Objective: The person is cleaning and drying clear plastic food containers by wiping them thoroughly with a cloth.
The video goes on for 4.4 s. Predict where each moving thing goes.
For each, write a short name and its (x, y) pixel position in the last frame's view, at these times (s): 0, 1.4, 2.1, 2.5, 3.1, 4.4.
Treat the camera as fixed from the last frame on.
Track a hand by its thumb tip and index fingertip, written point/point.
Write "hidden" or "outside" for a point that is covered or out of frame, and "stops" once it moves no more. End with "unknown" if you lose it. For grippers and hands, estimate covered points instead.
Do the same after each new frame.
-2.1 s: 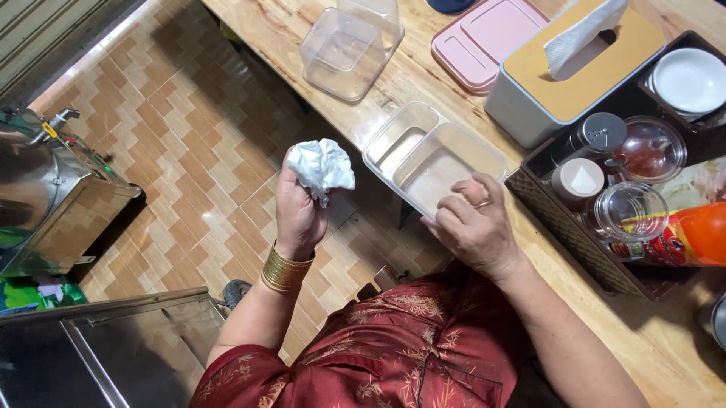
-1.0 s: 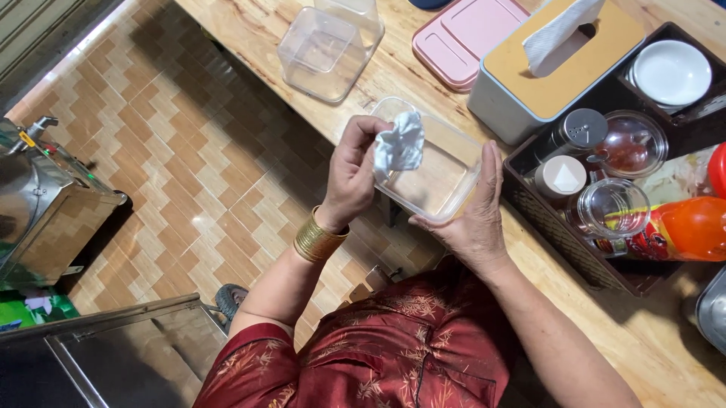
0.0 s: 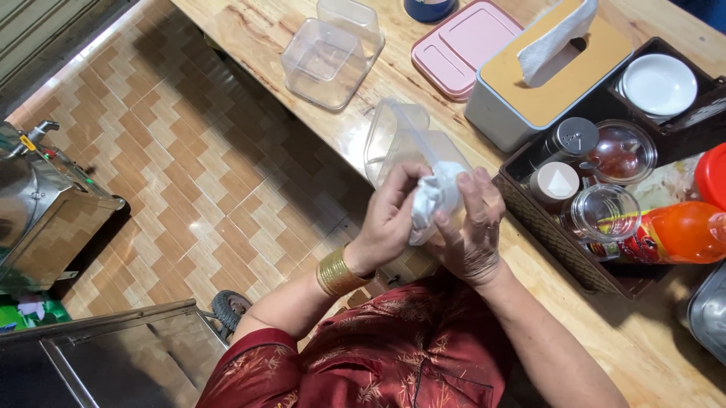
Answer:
crumpled white tissue: (433, 197) (413, 155) (445, 150) (416, 154) (460, 211) (303, 28)
clear two-compartment plastic container: (411, 159) (434, 161) (423, 161) stops
left hand: (422, 187)/(433, 173) (408, 163)/(407, 167) (439, 167)/(438, 164) (429, 183)/(423, 185) (459, 206)/(472, 185) (285, 30)/(295, 16)
right hand: (410, 224)/(441, 209) (421, 215)/(477, 179) (414, 218)/(468, 179) (415, 208)/(466, 174) (421, 212)/(474, 179) (412, 223)/(480, 161)

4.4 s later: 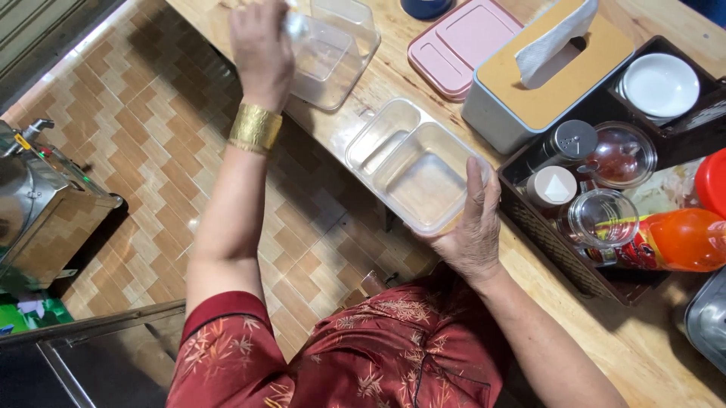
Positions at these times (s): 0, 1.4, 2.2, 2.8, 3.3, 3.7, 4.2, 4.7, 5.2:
crumpled white tissue: (295, 26) (314, 267) (359, 310) (297, 282) (407, 303) (427, 357) (413, 379) (411, 360) (430, 373)
clear two-compartment plastic container: (416, 167) (397, 154) stops
clear two-compartment plastic container: (329, 52) (317, 254) (370, 305) (413, 324) (418, 300) (444, 361) (434, 364) (439, 372) (427, 358)
left hand: (276, 27)/(286, 14) (277, 235)/(334, 227) (342, 281)/(370, 298) (283, 276)/(287, 261) (398, 321)/(406, 303) (421, 364)/(428, 353) (411, 377)/(413, 373) (405, 355)/(415, 354) (411, 382)/(424, 371)
right hand: (405, 224)/(473, 163) (366, 305)/(405, 244) (393, 336)/(383, 266) (442, 365)/(449, 294) (401, 351)/(443, 323) (388, 382)/(464, 341) (429, 386)/(471, 338) (420, 397)/(481, 345) (408, 393)/(466, 347)

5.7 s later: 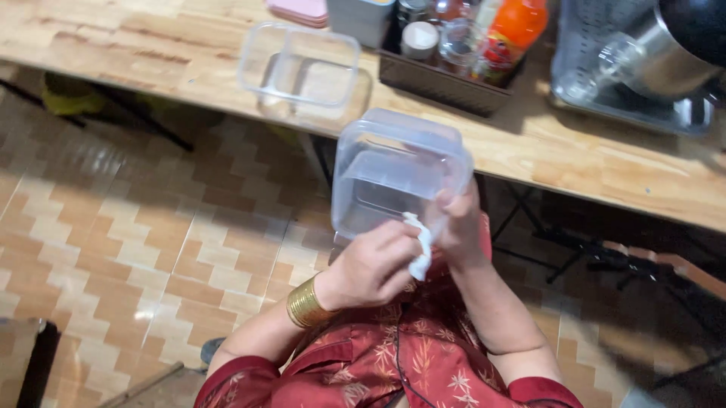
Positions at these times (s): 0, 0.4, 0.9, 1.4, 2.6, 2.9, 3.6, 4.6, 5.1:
crumpled white tissue: (419, 246) (425, 229) (355, 174) (388, 179) hidden hidden (398, 188) (450, 191) (457, 193)
clear two-compartment plastic container: (399, 181) (392, 171) (419, 159) (408, 165) (419, 152) (423, 152) (447, 153) (446, 156) (436, 163)
left hand: (420, 265)/(426, 255) (417, 243)/(427, 228) (340, 182)/(351, 168) (377, 196)/(380, 190) (397, 173)/(407, 166) (407, 169)/(416, 158) (436, 205)/(441, 196) (440, 205)/(446, 203) (452, 214)/(454, 206)
right hand: (425, 191)/(430, 155) (433, 178)/(427, 126) (433, 200)/(469, 151) (382, 217)/(444, 170) (449, 146)/(454, 114) (460, 147)/(471, 108) (483, 170)/(507, 117) (505, 161)/(495, 121) (496, 169)/(474, 127)

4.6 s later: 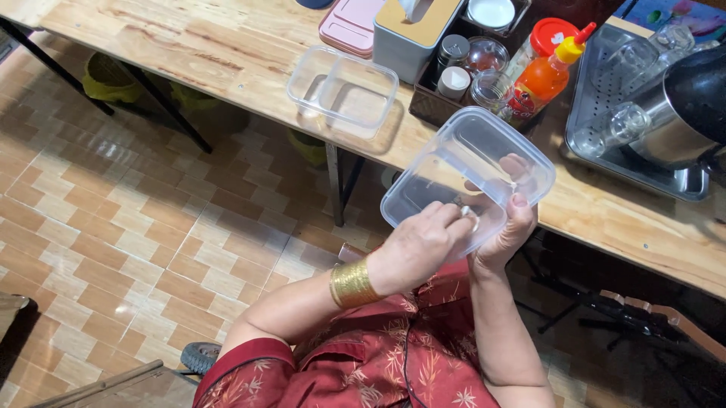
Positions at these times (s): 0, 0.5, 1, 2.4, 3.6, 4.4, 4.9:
crumpled white tissue: (468, 216) (476, 218) (428, 173) (458, 219) (457, 207) (404, 199) (331, 183)
clear two-compartment plastic container: (468, 185) (458, 190) (463, 187) (434, 194) (440, 217) (444, 213) (534, 214)
left hand: (458, 228)/(464, 227) (468, 238)/(472, 229) (422, 187)/(421, 170) (438, 225)/(454, 228) (428, 212)/(455, 205) (385, 210)/(395, 206) (318, 185)/(335, 181)
right hand: (524, 194)/(516, 160) (514, 201)/(495, 163) (465, 217)/(506, 174) (415, 228)/(476, 198) (467, 227)/(478, 184) (463, 221)/(486, 184) (505, 191)/(480, 171)

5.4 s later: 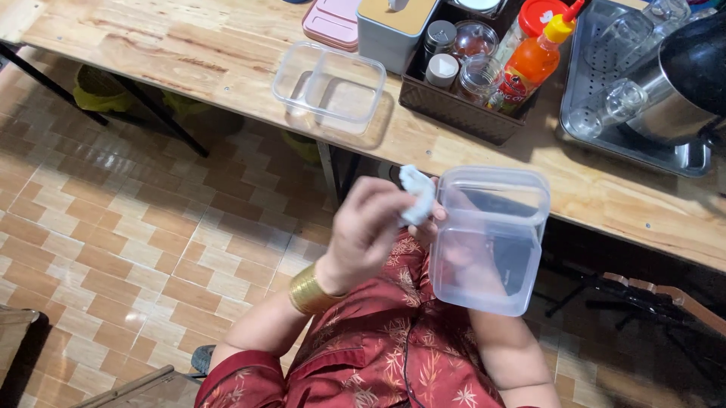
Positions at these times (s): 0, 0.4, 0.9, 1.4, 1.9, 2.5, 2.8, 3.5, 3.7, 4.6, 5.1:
crumpled white tissue: (416, 195) (454, 227) (376, 205) (466, 249) (448, 272) hidden hidden hidden hidden hidden (214, 116)
clear two-compartment plastic container: (329, 86) (329, 86) (329, 86) (329, 86) (329, 86) (329, 86) (329, 86) (329, 86) (329, 86) (310, 76) (279, 81)
clear two-compartment plastic container: (489, 239) (477, 243) (502, 224) (483, 221) (466, 238) (435, 262) (361, 153) (327, 72) (327, 71) (311, 62) (279, 68)
left hand: (392, 214)/(412, 200) (441, 236)/(458, 228) (368, 210)/(377, 204) (467, 273)/(478, 273) (439, 274)/(449, 272) (407, 242)/(385, 236) (295, 135)/(279, 154) (287, 51)/(276, 57) (290, 49)/(270, 62) (265, 55)/(249, 76) (235, 60)/(228, 85)
right hand: (451, 191)/(429, 179) (447, 184)/(429, 176) (460, 178)/(445, 167) (444, 176)/(429, 170) (468, 184)/(457, 194) (429, 211)/(424, 200) (494, 225)/(504, 196) (464, 226)/(457, 220) (457, 228)/(450, 223) (453, 231)/(447, 225) (464, 233)/(457, 226)

